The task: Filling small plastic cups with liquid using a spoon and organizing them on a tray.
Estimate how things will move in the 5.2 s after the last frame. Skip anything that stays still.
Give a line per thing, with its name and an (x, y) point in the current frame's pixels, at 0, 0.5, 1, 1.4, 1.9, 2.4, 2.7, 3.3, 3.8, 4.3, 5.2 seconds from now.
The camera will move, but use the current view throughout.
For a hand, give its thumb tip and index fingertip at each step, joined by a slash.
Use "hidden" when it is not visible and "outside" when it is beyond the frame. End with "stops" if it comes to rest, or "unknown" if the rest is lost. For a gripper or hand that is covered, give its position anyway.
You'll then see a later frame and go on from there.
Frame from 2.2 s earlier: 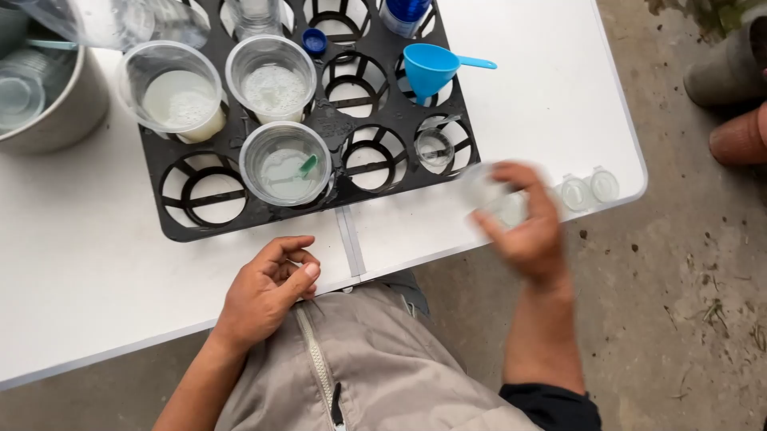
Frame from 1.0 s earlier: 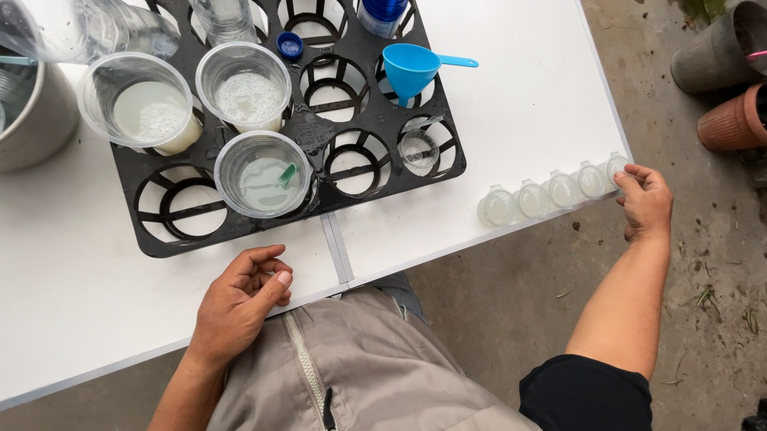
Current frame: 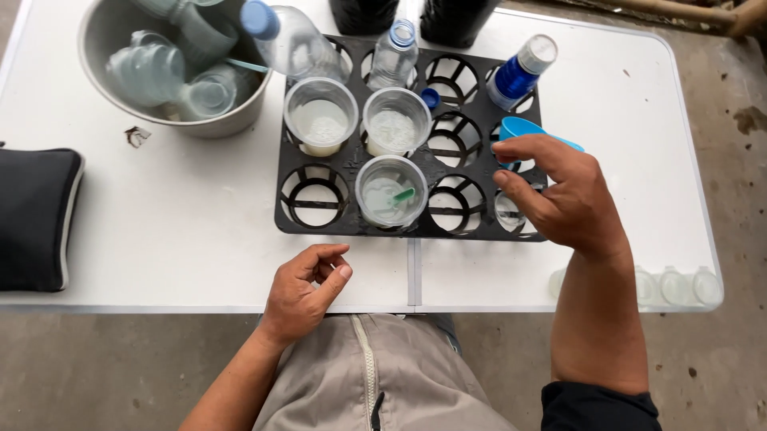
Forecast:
small clear lidded cup: (511, 210) (511, 210) (501, 193) (504, 194) (512, 227) (356, 292) (301, 239) (303, 235) (305, 231) (311, 224) (333, 215)
green plastic spoon: (403, 195) (403, 195) (403, 195) (403, 195) (403, 195) (403, 195) (390, 192) (387, 188) (384, 184) (382, 194) (411, 175)
left hand: (345, 268)/(346, 247) (310, 265)/(313, 248) (318, 264)/(320, 247) (322, 266)/(324, 249) (355, 280)/(359, 254) (382, 297)/(364, 229) (341, 252)/(308, 200) (341, 248)/(307, 206) (340, 246)/(307, 206) (340, 244)/(300, 201) (355, 234)/(319, 189)
right hand: (502, 174)/(497, 152) (508, 186)/(506, 182) (505, 200)/(504, 195) (506, 199)/(514, 197) (530, 205)/(531, 197) (365, 255)/(364, 247) (404, 181)/(396, 176) (401, 193)/(401, 191) (411, 178)/(414, 180) (410, 176)/(403, 180) (464, 162)/(450, 163)

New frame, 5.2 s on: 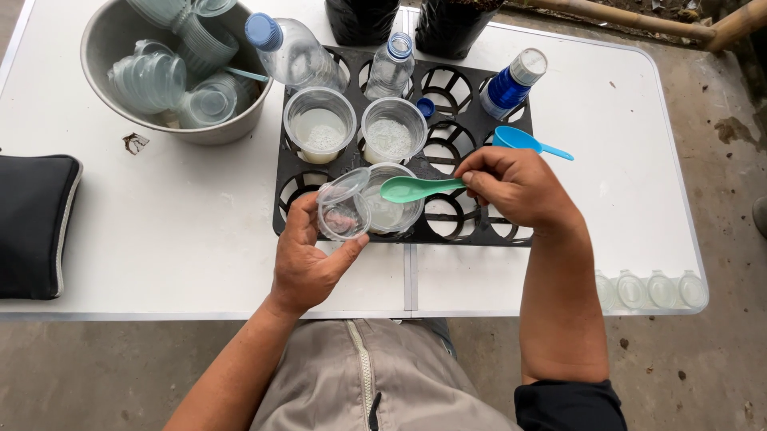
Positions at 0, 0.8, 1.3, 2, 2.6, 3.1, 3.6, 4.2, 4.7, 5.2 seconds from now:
small clear lidded cup: (344, 211) (363, 205) (358, 207) (350, 206) (349, 206) (355, 205) (359, 207) (354, 206) stops
green plastic spoon: (419, 188) (395, 201) (425, 187) (398, 200) (401, 199) (425, 180) (386, 202) (415, 193) (398, 199) (401, 201)
left hand: (362, 240)/(331, 196) (382, 230)/(348, 190) (376, 232)/(344, 196) (366, 233)/(337, 198) (365, 234)/(336, 199) (371, 235)/(340, 198) (375, 233)/(344, 198) (371, 234)/(340, 199) stops
right hand: (470, 178)/(457, 178) (444, 204)/(435, 200) (479, 185)/(468, 187) (428, 188)/(418, 189) (435, 188)/(425, 189) (478, 172)/(467, 170) (435, 195)/(420, 197) (461, 180)/(451, 185) (425, 185)/(415, 186) (431, 186)/(422, 189)

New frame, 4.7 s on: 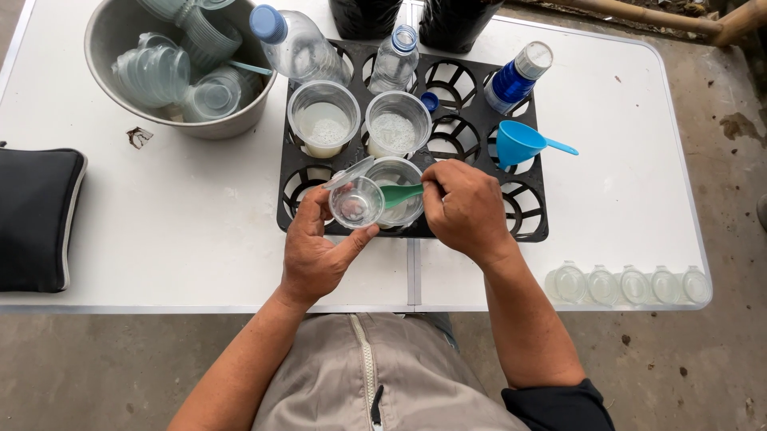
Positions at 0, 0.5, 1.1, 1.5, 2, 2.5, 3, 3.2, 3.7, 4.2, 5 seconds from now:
green plastic spoon: (403, 193) (406, 196) (431, 178) (399, 194) (411, 195) (412, 186) (402, 193) (401, 195) (412, 190) (420, 187) (430, 182)
right hand: (430, 179)/(421, 180) (437, 181)/(427, 183) (485, 166)/(475, 167) (451, 183)/(439, 184) (467, 194)/(460, 196) (453, 176)/(442, 181) (426, 180)/(417, 182) (423, 181)/(412, 184) (453, 174)/(443, 174) (474, 174)/(465, 173) (487, 182)/(479, 185)

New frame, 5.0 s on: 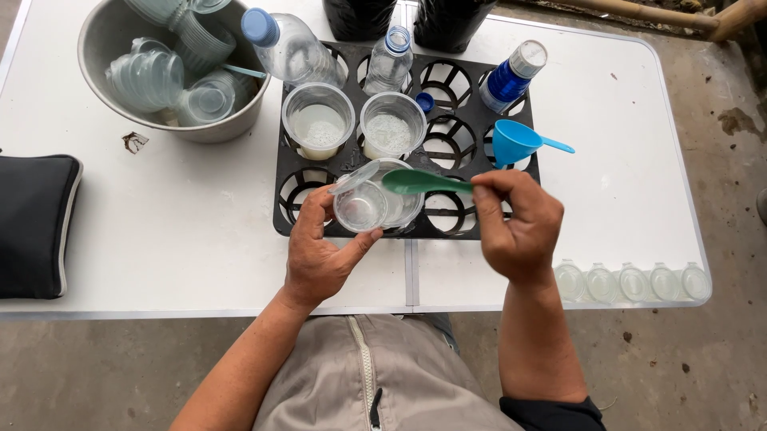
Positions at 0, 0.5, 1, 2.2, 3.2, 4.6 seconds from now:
green plastic spoon: (424, 182) (405, 192) (398, 198) (429, 178) (401, 193) (399, 206)
right hand: (481, 181)/(473, 183) (432, 183)/(424, 185) (418, 186)/(409, 189) (482, 168)/(472, 167) (459, 181)/(447, 182) (441, 227)/(441, 225)

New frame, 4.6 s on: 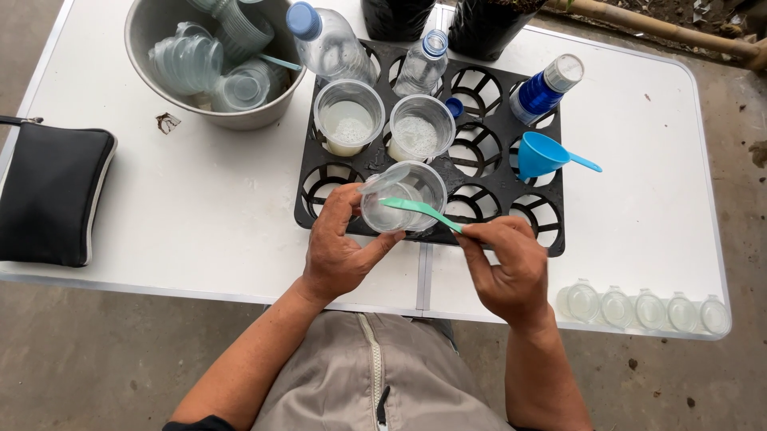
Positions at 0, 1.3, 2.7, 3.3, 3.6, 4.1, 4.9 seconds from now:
small clear lidded cup: (387, 205) (387, 200) (379, 201) (374, 197) (376, 198) (384, 200) (385, 203)
green plastic spoon: (422, 210) (428, 202) (426, 197) (417, 198) (428, 193) (444, 185) (425, 203)
right hand: (462, 234)/(462, 232) (465, 231)/(469, 229) (463, 193)/(454, 196) (444, 186)/(435, 188) (466, 184)/(459, 186) (500, 179)/(493, 179) (472, 222)/(465, 217)

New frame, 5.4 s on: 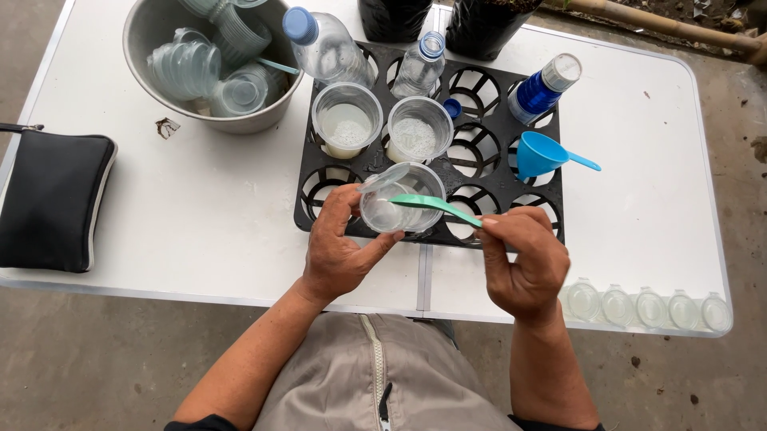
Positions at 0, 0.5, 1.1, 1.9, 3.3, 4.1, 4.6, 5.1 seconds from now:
green plastic spoon: (434, 205) (428, 205) (429, 197) (424, 202) (422, 209) (427, 208) (435, 197) (421, 196)
right hand: (483, 227)/(481, 224) (478, 225)/(478, 222) (468, 195)/(462, 198) (448, 193)/(442, 196) (469, 220)/(465, 220) (477, 226)/(475, 224) (475, 197)/(469, 196) (441, 188)/(434, 189)

